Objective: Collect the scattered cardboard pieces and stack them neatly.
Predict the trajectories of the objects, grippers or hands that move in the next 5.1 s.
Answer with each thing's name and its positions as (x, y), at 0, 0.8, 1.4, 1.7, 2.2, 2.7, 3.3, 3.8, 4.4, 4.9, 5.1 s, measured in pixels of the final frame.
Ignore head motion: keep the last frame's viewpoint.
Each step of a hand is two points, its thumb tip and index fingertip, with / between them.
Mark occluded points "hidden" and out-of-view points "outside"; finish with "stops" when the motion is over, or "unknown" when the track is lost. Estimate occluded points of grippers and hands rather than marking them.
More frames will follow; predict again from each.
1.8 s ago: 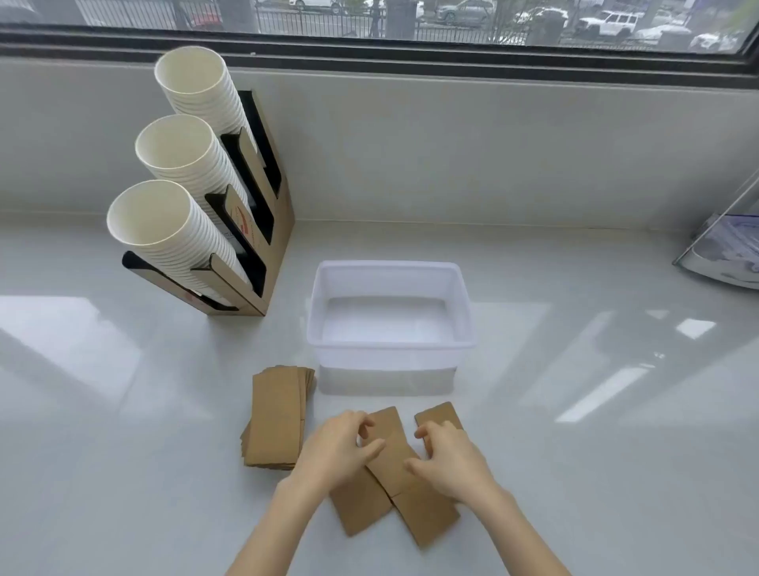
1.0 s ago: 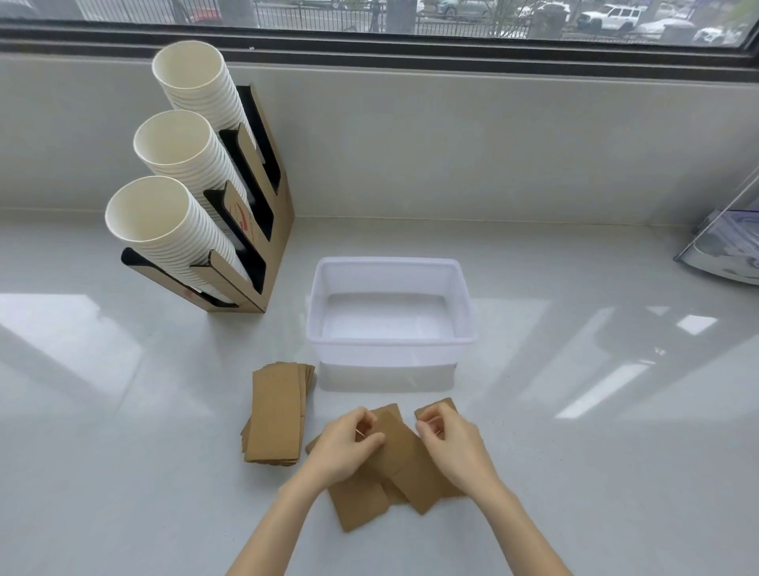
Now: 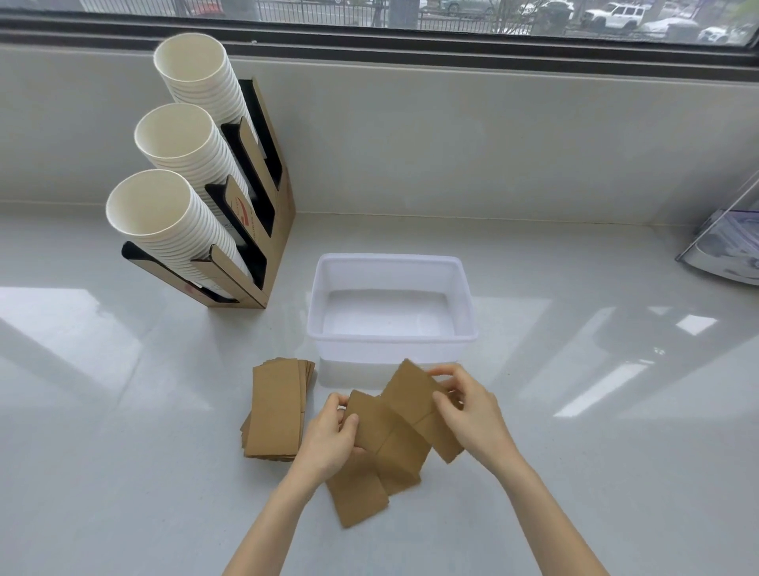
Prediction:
brown cardboard sleeve: (387, 437) (345, 394) (341, 396) (342, 398) (354, 405) (312, 385) (310, 381) (320, 380) (362, 392) (390, 396) (388, 406)
brown cardboard sleeve: (397, 480) (397, 480) (405, 421) (428, 404) hidden hidden hidden hidden hidden hidden hidden
brown cardboard sleeve: (355, 485) (355, 485) (355, 485) (355, 485) (355, 485) (355, 485) (341, 452) (401, 385) hidden hidden hidden
left hand: (352, 408)/(361, 407) (316, 387)/(311, 376) (312, 390)/(309, 375) (313, 393)/(310, 373) (327, 387)/(330, 381) (287, 379)/(278, 367) (283, 374)/(273, 361) (293, 372)/(283, 358) (346, 384)/(334, 366) (367, 403)/(363, 383) (367, 417)/(356, 383)
right hand: (437, 389)/(422, 373) (394, 426)/(408, 406) (431, 410)/(427, 391) (455, 375)/(449, 365) (372, 387)/(367, 373) (358, 423)/(378, 402) (360, 446)/(368, 428) (429, 374)/(422, 364) (380, 378)/(385, 349) (415, 402)/(409, 375) (418, 414)/(406, 380)

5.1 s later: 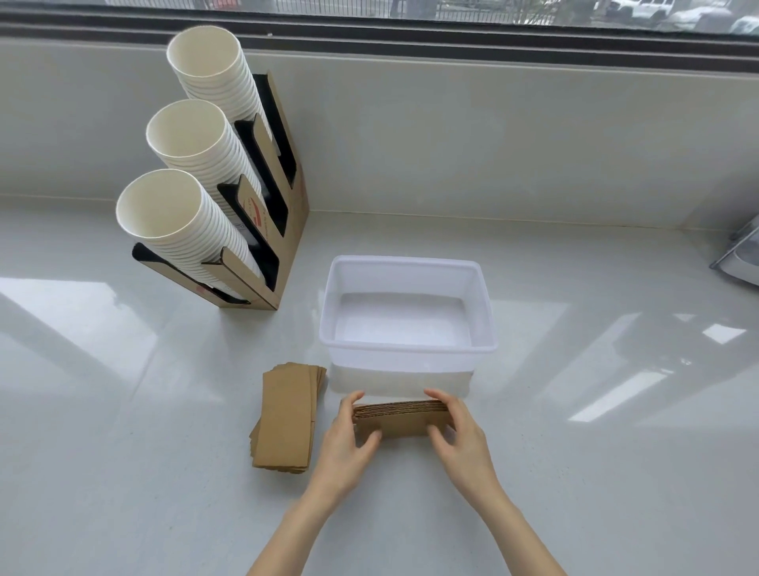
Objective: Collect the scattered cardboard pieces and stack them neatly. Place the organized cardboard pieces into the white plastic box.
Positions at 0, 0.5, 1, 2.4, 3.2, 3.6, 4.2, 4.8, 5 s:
brown cardboard sleeve: (401, 418) (402, 409) (402, 393) hidden hidden hidden hidden hidden hidden
stack of brown cardboard sleeves: (287, 417) (287, 417) (287, 417) (287, 415) (287, 417) (292, 425) (365, 404) (391, 397) (393, 395)
left hand: (379, 429)/(369, 393) (374, 414)/(374, 400) (372, 383)/(368, 376) (288, 368)/(254, 342) (297, 392)/(280, 379) (291, 415)/(288, 394) (374, 423)/(351, 355) (400, 433)/(382, 357) (397, 424)/(381, 349)
right hand: (433, 427)/(421, 393) (432, 413)/(420, 390) (429, 394)/(423, 376) (299, 404)/(316, 394) (300, 410)/(302, 406) (301, 421)/(299, 407) (383, 424)/(385, 365) (389, 436)/(411, 364) (390, 428)/(412, 361)

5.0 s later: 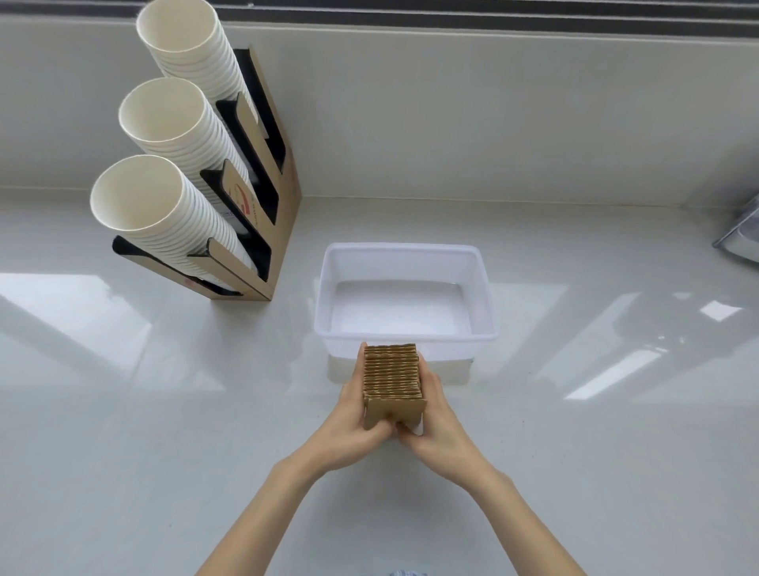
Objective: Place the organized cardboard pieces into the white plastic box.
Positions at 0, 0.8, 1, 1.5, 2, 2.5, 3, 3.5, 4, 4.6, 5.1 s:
stack of brown cardboard sleeves: (393, 386) (392, 393) (391, 397) (383, 410) (382, 410) (392, 409) (393, 407) (395, 409) (401, 387) (407, 299) (407, 273)
left hand: (397, 416)/(379, 340) (393, 415)/(369, 347) (383, 420)/(367, 357) (360, 441)/(346, 374) (356, 444)/(339, 366) (379, 445)/(347, 365) (377, 445)/(359, 370) (373, 444)/(371, 377) (373, 406)/(370, 353) (378, 293)/(375, 288) (385, 252)/(378, 270)
right hand: (390, 420)/(411, 351) (398, 434)/(403, 348) (406, 439)/(400, 351) (397, 439)/(406, 350) (410, 444)/(415, 368) (419, 436)/(435, 363) (422, 433)/(427, 370) (424, 440)/(415, 385) (439, 408)/(422, 368) (440, 307)/(430, 306) (424, 288)/(424, 291)

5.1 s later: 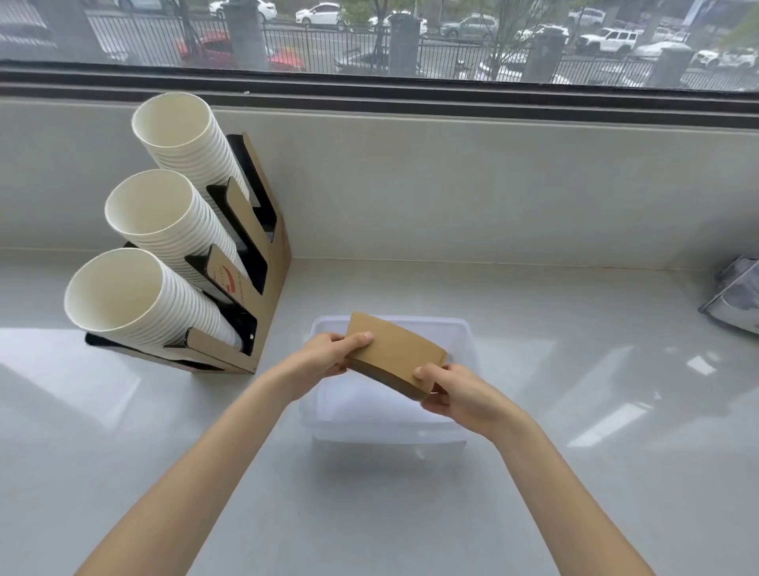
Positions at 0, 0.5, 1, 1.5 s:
stack of brown cardboard sleeves: (395, 355) (387, 360) (388, 366) (387, 371)
left hand: (372, 334)/(365, 350) (373, 334)/(371, 344) (376, 340)/(373, 348) (387, 344)/(377, 352)
right hand: (412, 372)/(412, 375) (395, 379)/(392, 389) (407, 364)/(400, 386) (393, 389)/(395, 399)

